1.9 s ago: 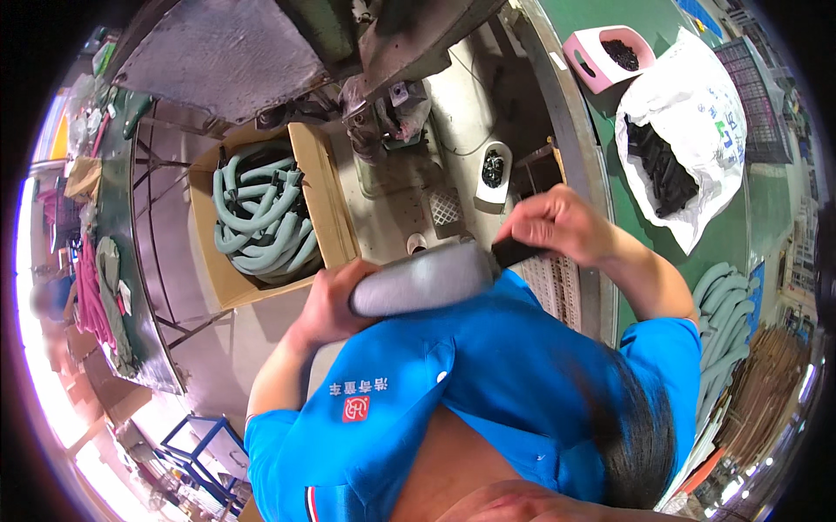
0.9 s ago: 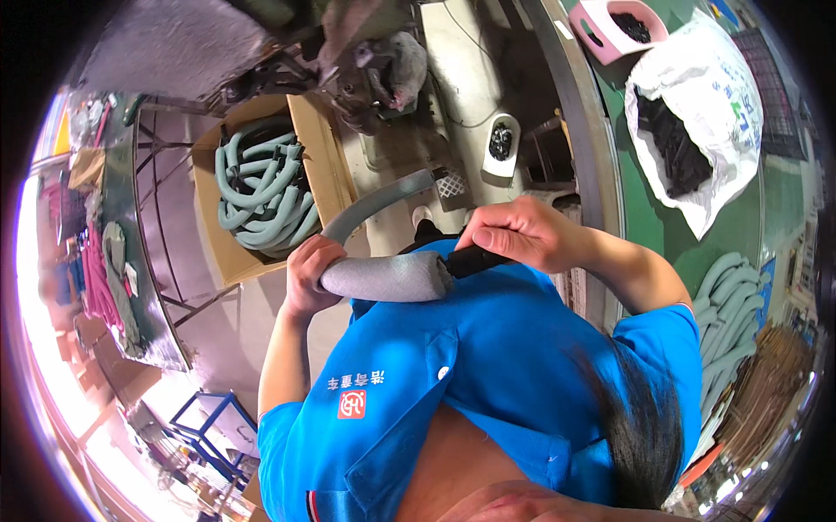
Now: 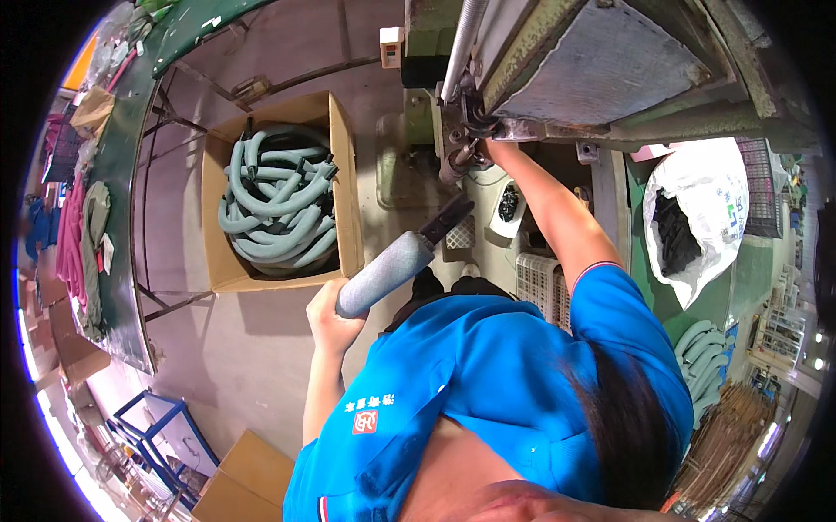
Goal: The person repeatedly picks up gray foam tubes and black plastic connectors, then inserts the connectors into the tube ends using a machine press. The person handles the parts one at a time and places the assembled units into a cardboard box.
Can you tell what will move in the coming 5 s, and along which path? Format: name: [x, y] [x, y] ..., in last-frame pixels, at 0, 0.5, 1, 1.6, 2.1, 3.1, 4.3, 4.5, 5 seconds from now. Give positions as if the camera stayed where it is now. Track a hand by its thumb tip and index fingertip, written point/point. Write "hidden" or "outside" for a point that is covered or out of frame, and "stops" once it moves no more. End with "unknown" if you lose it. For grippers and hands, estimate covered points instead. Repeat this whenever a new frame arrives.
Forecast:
gray foam tube: [372, 281] [366, 259] [366, 255] [376, 233] [361, 190] [379, 172] [281, 210] [264, 215] [246, 202]
black plastic connector: [447, 219] [446, 196] [451, 187] [484, 174] [469, 154] [474, 142] [357, 151] [328, 148] [279, 138]
left hand: [362, 302]/[352, 287] [357, 282]/[346, 265] [367, 281]/[353, 264] [387, 250]/[377, 235] [378, 198]/[367, 185] [381, 198]/[374, 183] [282, 254]/[274, 235] [263, 257]/[252, 240] [259, 224]/[241, 202]
right hand: [470, 115]/[472, 112] [485, 133]/[480, 135] [481, 136]/[484, 141] [483, 121]/[479, 120] [483, 88]/[479, 89] [515, 130]/[513, 134] [477, 131]/[482, 133] [469, 135]/[472, 137] [505, 176]/[503, 162]

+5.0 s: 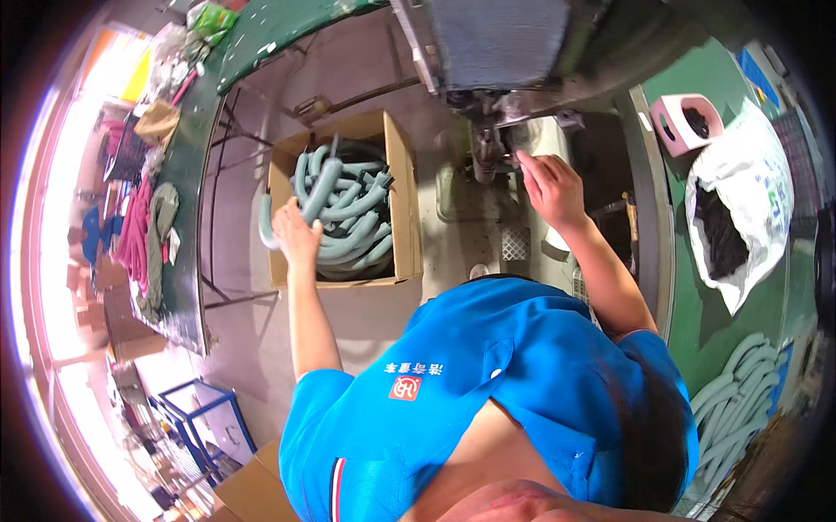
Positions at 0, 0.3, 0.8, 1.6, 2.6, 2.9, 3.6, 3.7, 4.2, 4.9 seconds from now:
gray foam tube: [311, 206] hidden hidden hidden [340, 208] stops
gray foam tube: hidden hidden [674, 423] [595, 319] [549, 303] [512, 292] [449, 261] [453, 253] [422, 242] [443, 231]
black plastic connector: hidden hidden hidden hidden [672, 272] [648, 266] [513, 241] [507, 227] [464, 206] [489, 197]
left hand: [317, 218]/[302, 198] [438, 259]/[440, 245] [497, 257]/[504, 244] [593, 334]/[597, 264] [551, 321]/[568, 284] [518, 313]/[529, 279] [451, 276]/[451, 246] [453, 267]/[451, 237] [425, 260]/[418, 240] [446, 247]/[440, 225]
right hand: [530, 169]/[525, 155] [617, 246]/[618, 239] [677, 406]/[686, 414] [712, 262]/[717, 255] [691, 276]/[679, 264] [668, 265]/[654, 254] [527, 232]/[530, 236] [520, 214]/[523, 221] [513, 137]/[513, 131] [527, 124]/[527, 117]

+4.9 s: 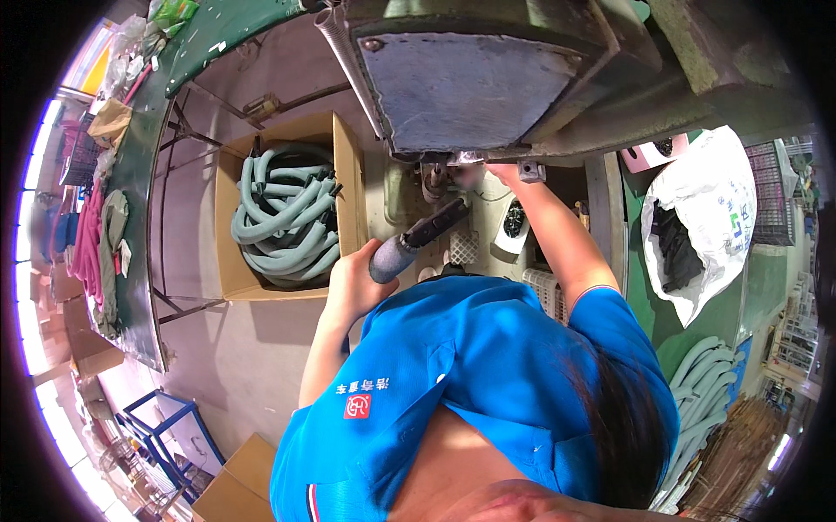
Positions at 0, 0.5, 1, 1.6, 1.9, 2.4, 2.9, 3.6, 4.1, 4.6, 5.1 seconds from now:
gray foam tube: [388, 261] [387, 272] [373, 286] [367, 294] [368, 297] [370, 295] [370, 287] [393, 190] [365, 223] [358, 209] [357, 205]
black plastic connector: [436, 224] [433, 232] [413, 241] [404, 250] [405, 253] [408, 250] [411, 241] [437, 171] [441, 169] [451, 155] [460, 148]
left hand: [392, 278]/[385, 254] [392, 288]/[382, 267] [379, 302]/[368, 280] [371, 312]/[362, 291] [372, 312]/[362, 296] [376, 311]/[364, 294] [378, 303]/[365, 283] [392, 207]/[391, 172] [395, 216]/[392, 196] [392, 201]/[389, 182] [397, 196]/[391, 173]
right hand: [479, 138]/[480, 130] [476, 138]/[477, 129] [469, 180]/[469, 175] [459, 154]/[457, 140] [457, 139]/[460, 125] [463, 132]/[467, 117] [482, 132]/[485, 121] [457, 108]/[457, 107] [453, 107]/[458, 102] [463, 107]/[469, 101] [464, 116]/[464, 111]

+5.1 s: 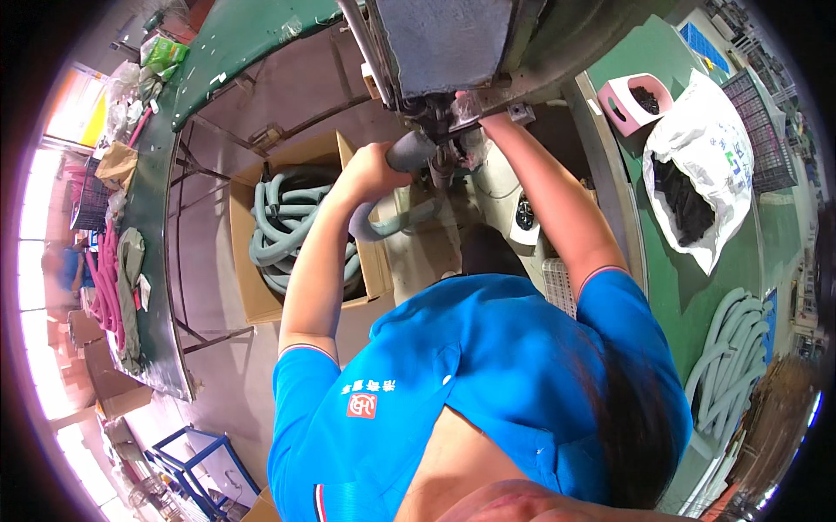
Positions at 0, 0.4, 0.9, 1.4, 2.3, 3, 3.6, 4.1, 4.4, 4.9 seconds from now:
gray foam tube: [370, 196] [404, 238] [411, 261] [423, 273] [592, 247] [610, 271] [634, 256] [626, 260] [634, 259] [580, 253]
black plastic connector: [457, 130] [463, 211] [460, 224] [529, 300] hidden hidden hidden hidden hidden hidden
left hand: [407, 181]/[398, 163] [403, 257]/[401, 232] [412, 281]/[408, 255] [478, 310]/[478, 288] [511, 229]/[501, 194] [666, 264]/[666, 209] [637, 286]/[649, 220] [622, 282]/[628, 212] [634, 282]/[637, 203] [592, 270]/[583, 220]
right hand: [456, 102]/[455, 98] [451, 156]/[449, 159] [447, 128]/[443, 139] [552, 232]/[506, 244] [546, 298]/[547, 275] [547, 328]/[533, 298] [624, 280]/[621, 226] [631, 268]/[658, 238] [640, 245]/[643, 237] [661, 199]/[668, 199]

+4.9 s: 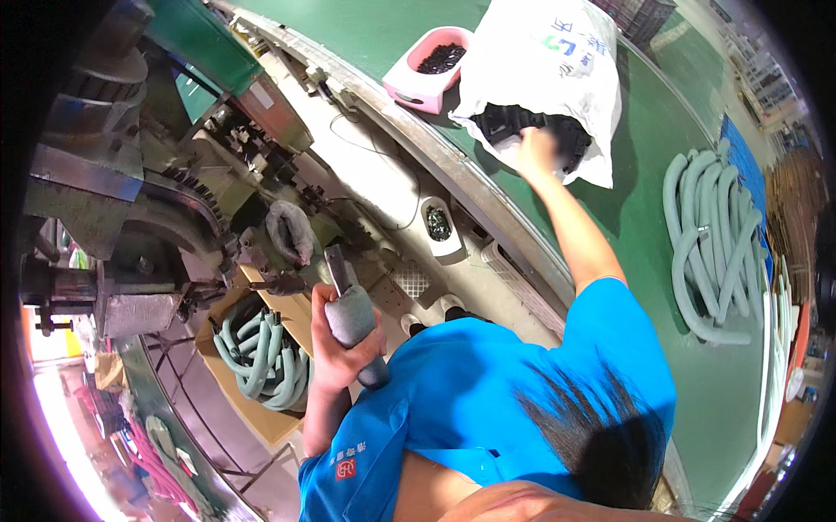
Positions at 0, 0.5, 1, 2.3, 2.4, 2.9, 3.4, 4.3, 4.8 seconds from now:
gray foam tube: [355, 329] [352, 353] [356, 367] [238, 327] [236, 328] [232, 331] [245, 318] [228, 338] [240, 390]
black plastic connector: hidden hidden hidden [237, 295] hidden hidden hidden hidden [255, 353]
black plastic connector: hidden [496, 172] [410, 265] [272, 262] [267, 267] [266, 277] [285, 263] [264, 273] [307, 340]
left hand: [383, 332]/[342, 298] [382, 369]/[381, 315] [394, 372]/[393, 343] [257, 326]/[240, 309] [254, 327]/[239, 311] [252, 327]/[239, 314] [261, 323]/[256, 308] [245, 338]/[238, 324] [278, 376]/[270, 359]
right hand: [516, 143]/[525, 136] [501, 162]/[487, 167] [410, 254]/[399, 261] [265, 228]/[266, 218] [260, 233]/[262, 222] [258, 242]/[259, 235] [290, 229]/[289, 223] [263, 241]/[274, 254] [287, 333]/[321, 342]

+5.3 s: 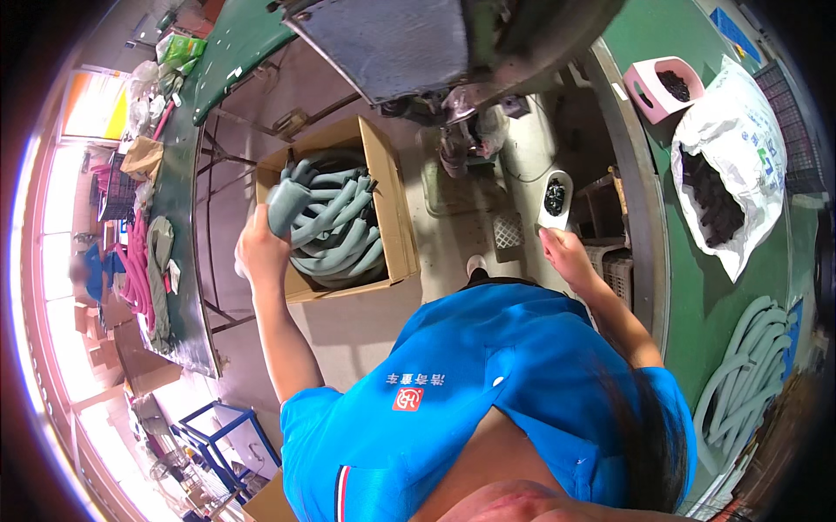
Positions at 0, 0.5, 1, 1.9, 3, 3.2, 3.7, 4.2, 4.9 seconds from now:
gray foam tube: [277, 219] hidden hidden hidden [313, 181] stops
gray foam tube: [707, 399] [707, 399] [708, 383] [508, 318] [456, 279] [427, 251] [389, 256] [397, 239] [409, 229]
black plastic connector: hidden hidden hidden hidden [518, 262] [488, 220] [438, 212] [445, 190] [458, 182]
left hand: [280, 228]/[270, 209] [424, 242]/[427, 220] [557, 258]/[567, 241] [523, 338]/[512, 285] [455, 298]/[465, 264] [425, 270]/[429, 240] [399, 277]/[393, 252] [407, 260]/[397, 231] [418, 250]/[411, 224]
right hand: [542, 231]/[545, 253] [670, 287]/[672, 290] [707, 364]/[716, 365] [688, 197]/[694, 194] [503, 244]/[499, 261] [503, 126]/[504, 130] [480, 107]/[482, 103] [459, 137]/[457, 129] [471, 134]/[473, 157]

